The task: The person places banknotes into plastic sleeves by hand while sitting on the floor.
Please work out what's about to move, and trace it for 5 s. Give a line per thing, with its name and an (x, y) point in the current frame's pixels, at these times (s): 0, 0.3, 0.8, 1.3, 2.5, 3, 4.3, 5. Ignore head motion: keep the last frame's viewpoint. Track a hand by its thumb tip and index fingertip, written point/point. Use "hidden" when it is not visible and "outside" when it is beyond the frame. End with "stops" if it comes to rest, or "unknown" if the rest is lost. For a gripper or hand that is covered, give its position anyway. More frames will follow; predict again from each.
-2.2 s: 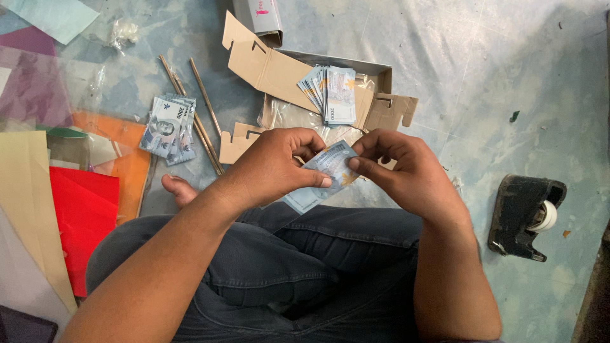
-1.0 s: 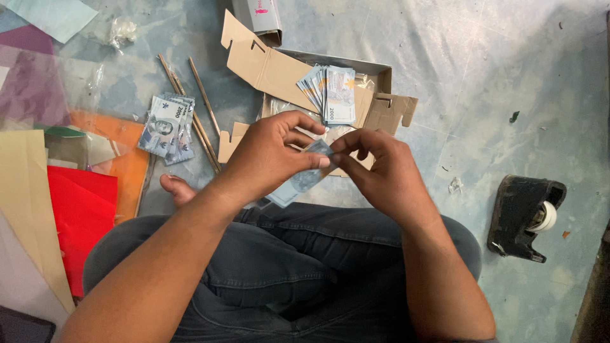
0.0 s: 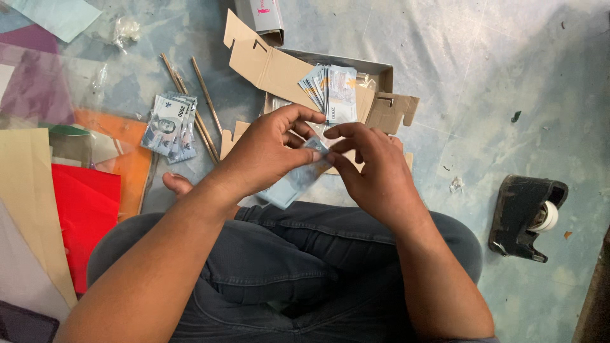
2000 banknote in clear sleeve: (296, 174) (324, 155) (330, 160) (334, 177) (370, 235) (366, 235) (345, 223) (329, 173)
left hand: (314, 156)/(322, 120) (318, 145)/(324, 108) (321, 136)/(326, 109) (323, 137)/(336, 133) (348, 216)/(369, 197) (347, 222)/(368, 200) (328, 219)/(353, 204) (332, 162)/(333, 128)
right hand: (329, 156)/(329, 139) (353, 133)/(374, 115) (353, 136)/(359, 120) (362, 148)/(362, 130) (549, 251)/(550, 253) (511, 258)/(508, 264) (379, 219)/(402, 199) (333, 167)/(348, 132)

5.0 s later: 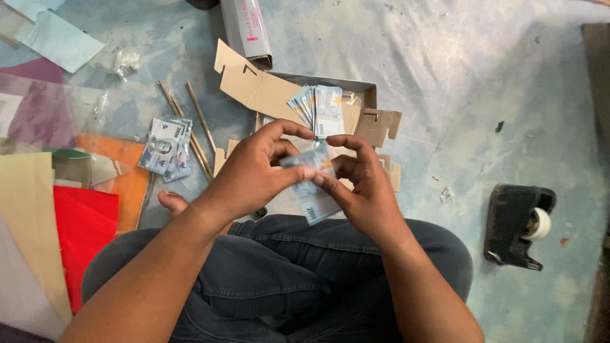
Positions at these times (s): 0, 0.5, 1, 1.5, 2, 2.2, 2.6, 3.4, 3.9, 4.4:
2000 banknote in clear sleeve: (314, 183) (316, 165) (318, 152) (220, 84) (162, 149) (159, 148) stops
2000 banknote: (329, 110) (329, 110) (329, 110) (329, 110) (329, 110) (329, 110) (329, 110) (329, 110) (331, 110) (378, 77)
left hand: (313, 172)/(313, 140) (318, 175)/(319, 141) (291, 164)/(308, 169) (205, 118)/(192, 74) (154, 166)/(136, 143) (145, 158)/(138, 136) (253, 198)/(246, 147) (300, 150)/(289, 92) (297, 124)/(302, 129) (288, 135)/(292, 126)
right hand: (316, 177)/(329, 144) (321, 172)/(334, 137) (333, 168)/(321, 153) (314, 159)/(325, 132) (315, 139)/(326, 125) (336, 132)/(340, 129) (299, 151)/(298, 140) (302, 138)/(304, 118) (327, 126)/(349, 117) (376, 102)/(379, 99)

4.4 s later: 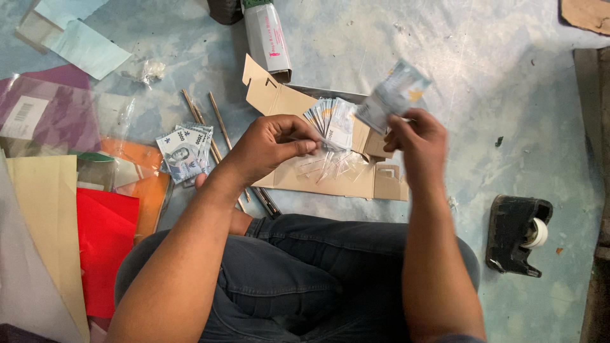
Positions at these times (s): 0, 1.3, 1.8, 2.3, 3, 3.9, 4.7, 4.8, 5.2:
2000 banknote: (394, 96) (393, 142) (368, 171) (354, 180) (324, 186) (306, 188) stops
clear plastic sleeve: (322, 148) (312, 174) (303, 183) (307, 194) (307, 193) (306, 188) stops
left hand: (315, 146)/(319, 138) (327, 171)/(328, 155) (327, 182)/(327, 160) (331, 192)/(331, 178) (331, 188)/(332, 174) (331, 172)/(329, 146) (321, 170)/(324, 141) (324, 171)/(326, 140) (326, 173)/(326, 144)
right hand: (390, 118)/(393, 115) (407, 140)/(413, 129) (380, 165)/(378, 158) (367, 173)/(360, 165) (351, 173)/(349, 167) (330, 180)/(332, 164) (338, 172)/(339, 164) (333, 175)/(335, 159) (335, 172)/(337, 165)

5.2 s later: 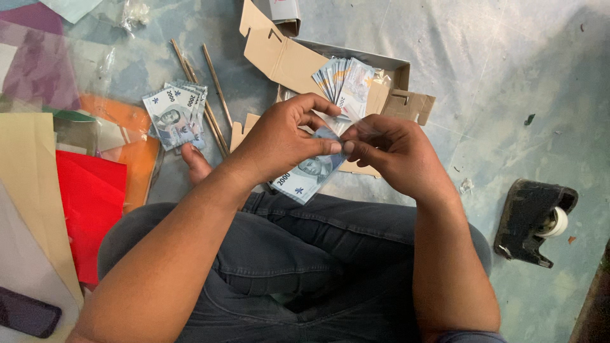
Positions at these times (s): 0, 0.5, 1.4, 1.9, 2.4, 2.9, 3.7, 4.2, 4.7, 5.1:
2000 banknote: (310, 165) (328, 134) (342, 121) (336, 115) (334, 160) (334, 172) (339, 175) (342, 177) (361, 240) (412, 334)
clear plastic sleeve: (312, 163) (334, 122) (342, 129) (338, 127) (334, 160) (334, 172) (339, 175) (342, 177) (361, 240) (412, 334)
left hand: (334, 149)/(336, 113) (327, 117)/(319, 65) (330, 123)/(334, 121) (324, 121)/(337, 115) (349, 151)/(350, 108) (335, 158)/(343, 131) (346, 153)/(356, 111) (342, 171)/(360, 131) (354, 214)/(379, 198) (406, 304)/(436, 288)
right hand: (345, 148)/(347, 140) (343, 134)/(380, 109) (355, 120)/(356, 121) (391, 103)/(381, 115) (359, 154)/(361, 159) (364, 157)/(366, 121) (372, 161)/(375, 125) (372, 163)/(370, 133) (565, 221)/(579, 226) (547, 250)/(539, 246)

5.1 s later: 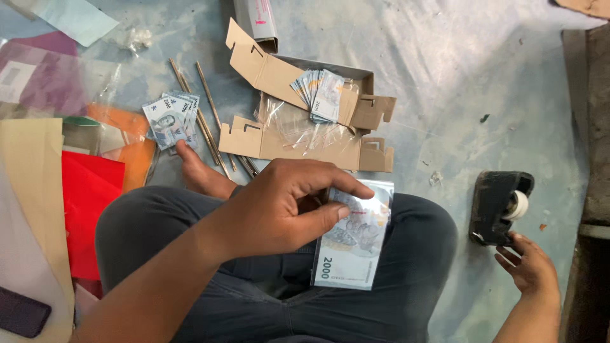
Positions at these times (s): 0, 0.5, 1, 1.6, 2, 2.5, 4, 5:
2000 banknote: (353, 234) outside outside outside outside outside (173, 119) (163, 123)
clear plastic sleeve: (353, 234) outside outside outside outside outside (173, 119) (163, 123)
left hand: (346, 210)/(369, 197) outside outside outside outside outside (155, 131)/(159, 127) (241, 124)/(234, 96)
right hand: (518, 236)/(511, 234) (504, 259)/(507, 264) outside/(390, 334) outside/(357, 337) outside (235, 243)/(220, 233) (250, 203)/(276, 208) (294, 138)/(290, 131)

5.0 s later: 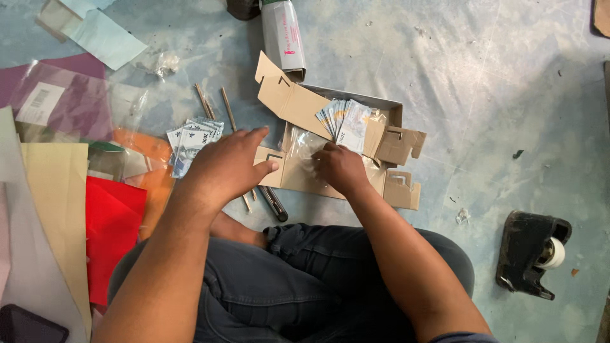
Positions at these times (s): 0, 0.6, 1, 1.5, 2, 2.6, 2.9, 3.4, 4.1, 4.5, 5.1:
clear plastic sleeve: hidden (310, 157) (312, 155) (319, 163) (322, 167) (318, 167) (309, 150) (313, 153) (315, 162) (311, 180) (306, 205)
2000 banknote: (354, 126) (354, 126) (354, 126) (355, 125) (365, 119) (369, 124) (372, 110) (381, 147) (377, 149) (362, 178) (354, 212)
left hand: (272, 165)/(265, 133) (275, 176)/(269, 146) (296, 166)/(297, 125) (310, 151)/(315, 145) (316, 151)/(318, 149) (315, 156)/(314, 148) (306, 143)/(305, 136) (308, 140)/(305, 136) (313, 166)/(312, 154) (313, 181)/(315, 173) (317, 209)/(323, 201)
right hand: (319, 168)/(315, 160) (326, 162)/(322, 161) (338, 144)/(333, 140) (355, 131)/(372, 132) (365, 135)/(368, 137) (371, 141)/(373, 139) (382, 117)/(381, 111) (388, 131)/(390, 133) (375, 134)/(371, 125) (355, 168)/(356, 155) (338, 195)/(338, 196)

